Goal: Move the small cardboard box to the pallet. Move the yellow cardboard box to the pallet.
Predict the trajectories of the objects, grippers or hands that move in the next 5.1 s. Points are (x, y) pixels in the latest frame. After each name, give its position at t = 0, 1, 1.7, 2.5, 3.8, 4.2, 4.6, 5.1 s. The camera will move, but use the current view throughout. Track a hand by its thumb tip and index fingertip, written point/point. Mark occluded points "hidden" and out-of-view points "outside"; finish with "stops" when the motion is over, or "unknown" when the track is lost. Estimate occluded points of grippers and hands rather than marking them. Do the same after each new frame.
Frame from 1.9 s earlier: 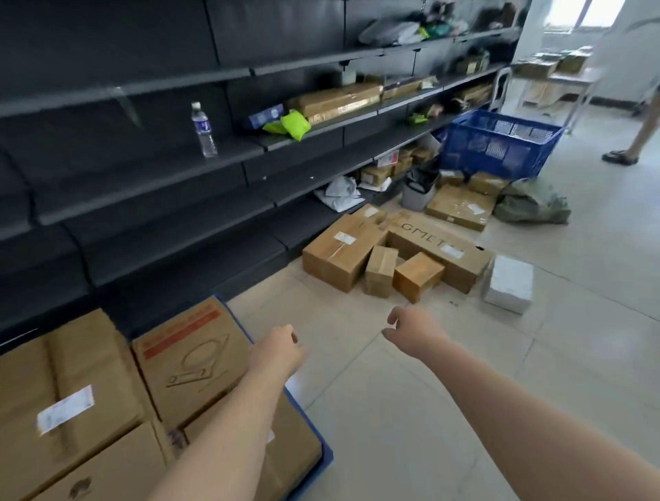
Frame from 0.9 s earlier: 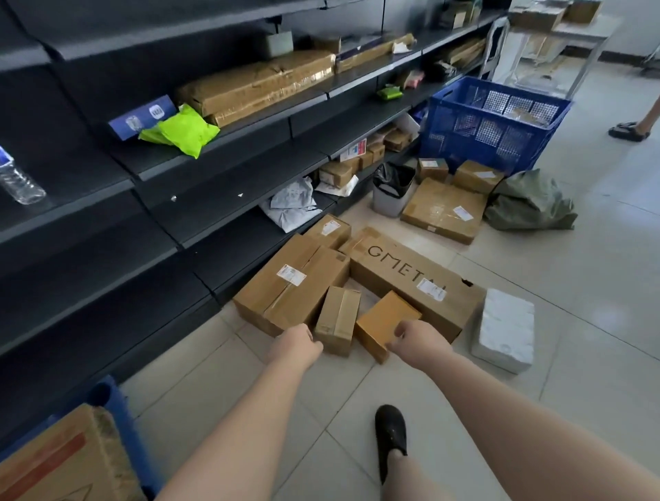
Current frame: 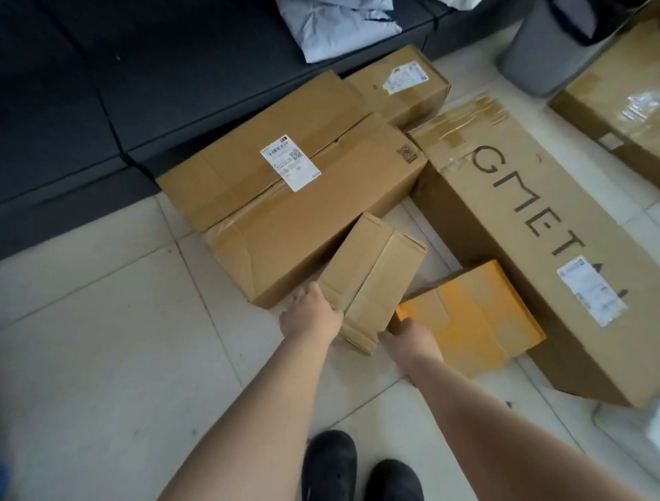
small narrow cardboard box: (371, 279) hidden hidden outside outside stops
yellow taped cardboard box: (472, 320) (472, 320) (472, 320) (472, 320) (472, 320) (472, 320) (475, 338) outside

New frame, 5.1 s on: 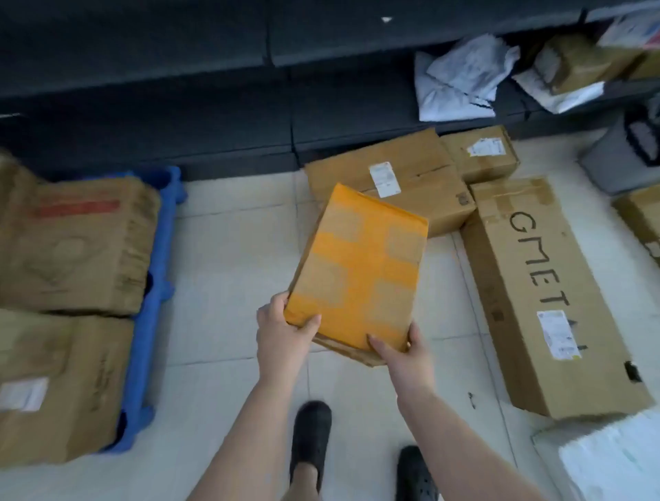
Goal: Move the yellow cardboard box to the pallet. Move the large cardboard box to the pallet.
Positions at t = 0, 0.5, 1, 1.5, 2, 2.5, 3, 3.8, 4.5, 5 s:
yellow taped cardboard box: (359, 271) outside outside outside outside outside stops
large cardboard box with label: (397, 178) (397, 178) (397, 178) (397, 178) (397, 178) (397, 178) (397, 178) (397, 178) (397, 178) (376, 191)
right hand: (368, 336)/(391, 314) outside outside outside outside outside outside (287, 141)/(313, 151) (343, 183)/(370, 202) (354, 222)/(368, 247)

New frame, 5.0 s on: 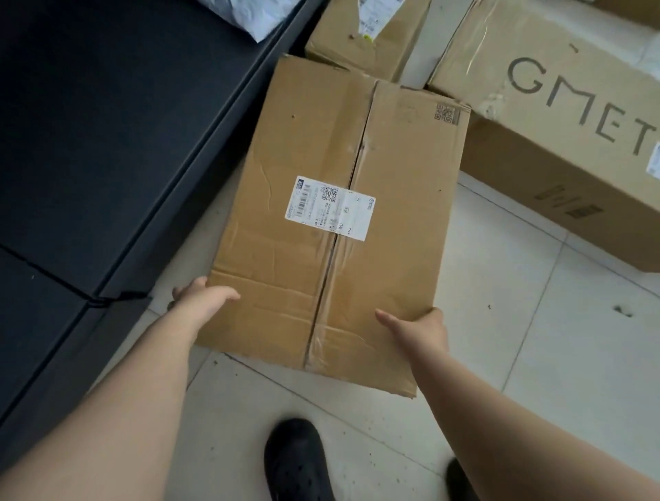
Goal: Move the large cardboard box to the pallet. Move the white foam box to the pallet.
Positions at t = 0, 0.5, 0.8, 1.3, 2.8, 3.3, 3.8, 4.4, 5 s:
large cardboard box with label: (335, 222) (322, 319) outside hidden hidden hidden hidden hidden hidden
left hand: (239, 288)/(208, 277) (220, 419)/(140, 414) unknown
right hand: (374, 308)/(419, 312) (442, 375)/(482, 353) unknown

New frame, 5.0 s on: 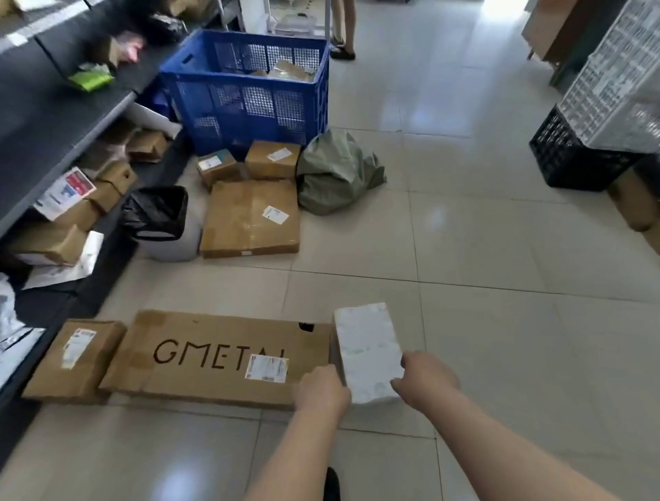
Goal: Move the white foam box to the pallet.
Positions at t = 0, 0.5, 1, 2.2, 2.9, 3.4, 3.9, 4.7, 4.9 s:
white foam box: (368, 349) (370, 358) (360, 268) hidden hidden hidden hidden hidden hidden
left hand: (339, 385)/(339, 385) (359, 361)/(340, 362) (347, 280)/(322, 283) unknown
right hand: (397, 373)/(400, 361) (378, 363)/(404, 358) (378, 284)/(401, 276) unknown

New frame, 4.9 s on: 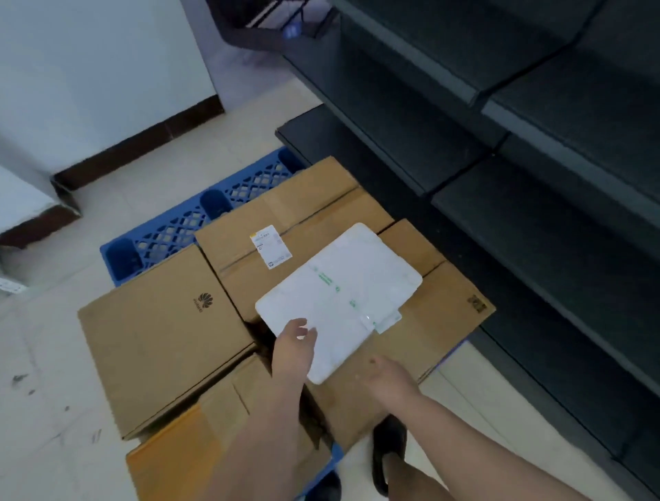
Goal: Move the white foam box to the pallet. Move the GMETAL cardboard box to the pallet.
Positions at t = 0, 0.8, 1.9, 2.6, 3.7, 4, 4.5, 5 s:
left hand: (311, 326)/(306, 319) outside unknown
right hand: (355, 371)/(365, 360) outside unknown

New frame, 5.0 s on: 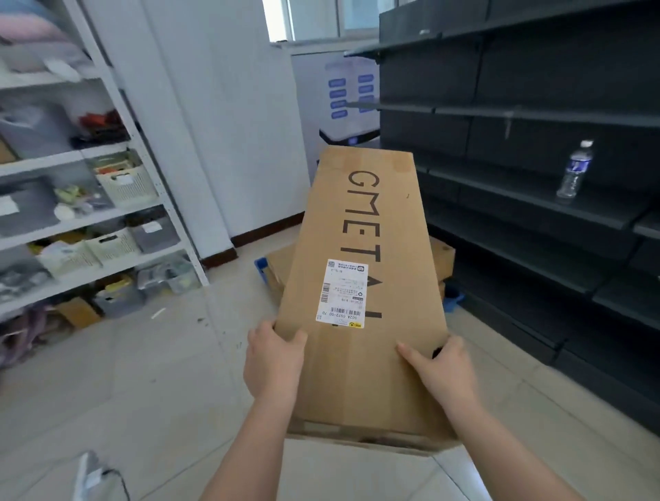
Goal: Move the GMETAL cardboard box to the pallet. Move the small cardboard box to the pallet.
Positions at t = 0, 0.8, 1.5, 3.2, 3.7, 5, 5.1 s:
long GMETAL cardboard box: (363, 284) (241, 207) (247, 190) hidden (296, 183) hidden hidden
left hand: (299, 323)/(276, 321) (202, 220)/(188, 223) (221, 196)/(216, 197) unknown
right hand: (397, 341)/(434, 349) (258, 228)/(280, 233) (248, 205)/(267, 213) unknown

